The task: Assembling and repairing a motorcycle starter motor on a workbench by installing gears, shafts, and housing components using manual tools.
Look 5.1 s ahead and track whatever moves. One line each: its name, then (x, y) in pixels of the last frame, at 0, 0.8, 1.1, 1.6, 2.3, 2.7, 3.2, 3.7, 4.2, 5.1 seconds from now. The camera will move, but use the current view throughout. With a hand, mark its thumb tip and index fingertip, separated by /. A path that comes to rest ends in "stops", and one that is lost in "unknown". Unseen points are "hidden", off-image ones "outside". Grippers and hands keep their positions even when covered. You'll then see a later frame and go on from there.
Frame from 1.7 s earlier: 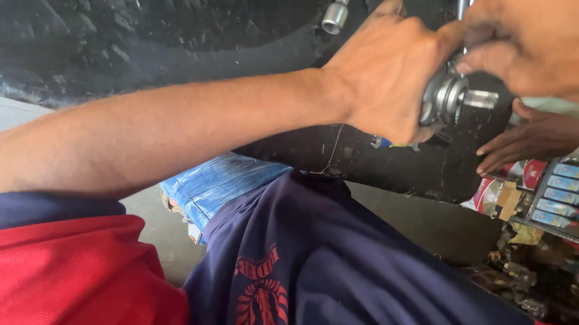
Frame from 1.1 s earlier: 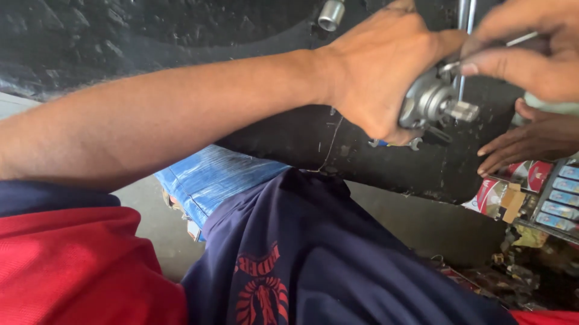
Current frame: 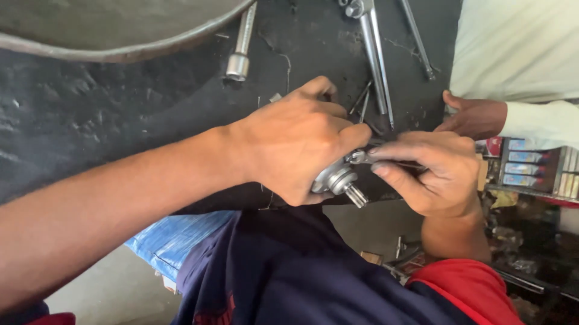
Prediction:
starter motor with splined shaft: (331, 173) (338, 170) (342, 166) (340, 166) (342, 163) (339, 163) (340, 159) (349, 135) (348, 144) (353, 126)
small silver open-end wrench: (389, 161) (364, 156) (361, 148) (382, 147) (393, 141) (399, 135) (385, 125) (370, 113) (408, 132) (386, 85)
left hand: (326, 191)/(345, 151) (322, 186)/(352, 145) (327, 184)/(350, 141) (327, 183)/(348, 142) (331, 184)/(363, 133) (319, 184)/(364, 131) (313, 184)/(347, 146) (335, 168)/(357, 116) (335, 177)/(362, 122) (346, 174)/(367, 106)
right hand: (378, 159)/(383, 146) (392, 160)/(377, 148) (402, 163)/(373, 141) (378, 149)/(379, 138) (373, 146)/(378, 132) (379, 142)/(383, 132) (401, 158)/(399, 145) (388, 122)/(382, 107) (385, 120)/(390, 106) (379, 100)/(388, 94)

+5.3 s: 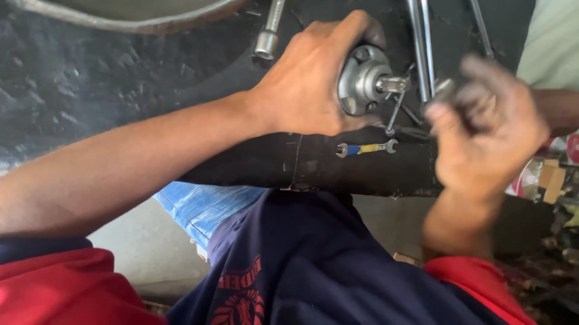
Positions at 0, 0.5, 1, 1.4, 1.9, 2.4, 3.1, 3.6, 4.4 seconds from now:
starter motor with splined shaft: (364, 79) (358, 87) (360, 87) (354, 86) (358, 72) (361, 82) (361, 75) (357, 71) (366, 79)
small silver open-end wrench: (441, 94) (375, 144) (391, 128) (419, 85) (365, 146) (348, 147) (396, 108) (406, 105) (344, 142)
left hand: (371, 124)/(376, 46) (359, 109)/(369, 59) (355, 110)/(370, 58) (348, 106)/(371, 45) (360, 102)/(373, 43) (362, 100)/(373, 52) (351, 102)/(374, 37) (357, 102)/(376, 40) (366, 97)/(380, 47)
right hand: (428, 98)/(449, 76) (375, 130)/(379, 125) (375, 130)/(377, 122) (414, 86)/(417, 75) (370, 134)/(365, 133) (366, 127)/(351, 128) (400, 108)/(404, 95) (403, 117)/(404, 115) (366, 123)/(353, 126)

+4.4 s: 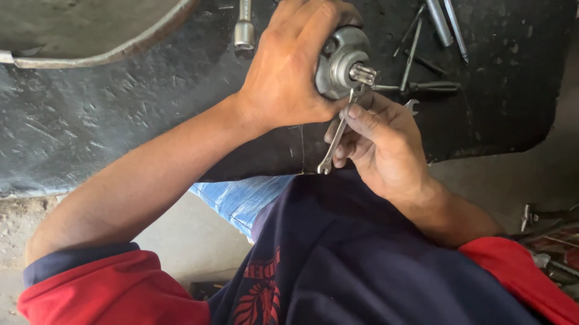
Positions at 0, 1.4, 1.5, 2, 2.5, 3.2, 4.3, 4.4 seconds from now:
starter motor with splined shaft: (343, 61) (336, 54) (334, 52) (335, 56) (340, 56) (337, 57) stops
small silver open-end wrench: (338, 132) (353, 129) (377, 113) (346, 135) (354, 127) (381, 1) (336, 134) (347, 131)
left hand: (352, 79)/(345, 25) (346, 81)/(348, 10) (344, 82)/(345, 13) (345, 86)/(347, 13) (346, 83)/(353, 10) (338, 86)/(349, 17) (344, 82)/(352, 21) (345, 83)/(353, 19)
right hand: (358, 107)/(345, 112) (361, 98)/(349, 108) (374, 89)/(365, 100) (355, 115)/(346, 115) (361, 98)/(343, 104) (400, 45)/(391, 35) (356, 98)/(335, 112) (350, 99)/(329, 111)

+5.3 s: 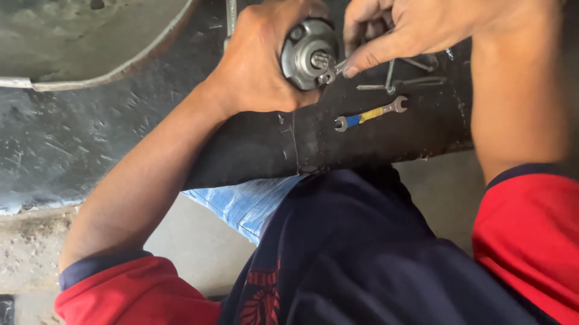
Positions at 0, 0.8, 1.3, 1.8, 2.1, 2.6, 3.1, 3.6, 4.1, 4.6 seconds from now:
starter motor with splined shaft: (308, 52) (304, 48) (307, 47) (317, 77) (317, 80) (328, 87) (323, 86) (318, 86) (324, 92) (330, 98)
small silver open-end wrench: (342, 67) (334, 75) (426, 30) (384, 83) (375, 91) (377, 89) (375, 91) (373, 93) (371, 94) (372, 81)
left hand: (309, 88)/(315, 28) (308, 85)/(311, 29) (307, 79)/outside (302, 121)/(350, 44) (302, 120)/(343, 52) (311, 122)/(346, 56) (310, 122)/(341, 58) (307, 122)/(329, 52) (312, 126)/(336, 62) (315, 122)/(341, 69)
right hand: (351, 72)/(350, 56) (378, 79)/(383, 72) (427, 33)/(435, 19) (380, 79)/(384, 64) (374, 91)/(383, 83) (386, 95)/(391, 87) (387, 77)/(392, 65) unknown

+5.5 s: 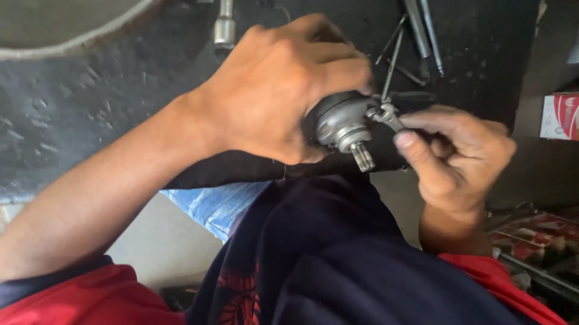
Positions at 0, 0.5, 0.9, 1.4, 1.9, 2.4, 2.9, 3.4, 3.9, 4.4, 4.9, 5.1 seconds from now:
starter motor with splined shaft: (342, 117) (358, 117) (364, 112) (354, 113) (352, 100) (351, 95) (341, 85) (341, 82) (336, 79) (339, 82) (342, 85) (341, 88)
small silver open-end wrench: (396, 124) (399, 127) (402, 119) (399, 100) (395, 81) (394, 73) (428, 36) (389, 52) (392, 46) (396, 40) (452, 23) (437, 59)
left hand: (325, 141)/(360, 88) (343, 131)/(376, 85) (350, 130)/(379, 82) (341, 131)/(372, 73) (342, 132)/(362, 68) (346, 128)/(355, 60) (334, 128)/(345, 50) (340, 129)/(342, 48) (341, 126)/(342, 41) (339, 128)/(342, 43) (337, 127)/(351, 38) (332, 131)/(354, 44)
right hand: (404, 128)/(412, 116) (407, 127)/(410, 115) (408, 119)/(409, 108) (418, 110)/(417, 96) (439, 101)/(408, 72) (422, 66)/(427, 62) (422, 41)/(452, 19) (432, 38)/(394, 39) (435, 59)/(453, 61) (408, 27)/(409, 25) (424, 34)/(429, 20) (422, 61)/(424, 43)

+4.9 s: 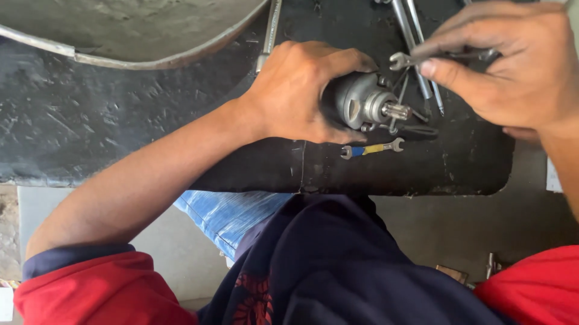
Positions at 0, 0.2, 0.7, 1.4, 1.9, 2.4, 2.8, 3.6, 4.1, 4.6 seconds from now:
starter motor with splined shaft: (358, 99) (358, 101) (361, 101) (358, 89) (359, 94) (357, 87) (356, 88) (364, 106) (360, 105) (356, 103)
small silver open-end wrench: (441, 58) (432, 84) (413, 76) (401, 66) (396, 62) (389, 61) (399, 64) (403, 88) (406, 76) (408, 63)
right hand: (421, 64)/(425, 55) (421, 86)/(422, 73) (423, 80)/(415, 69) (413, 57)/(426, 66) (409, 48)/(404, 45) (426, 76)/(428, 65) (425, 75)/(420, 66) (409, 92)/(412, 84) (429, 97)/(414, 90) (423, 70)/(424, 61)

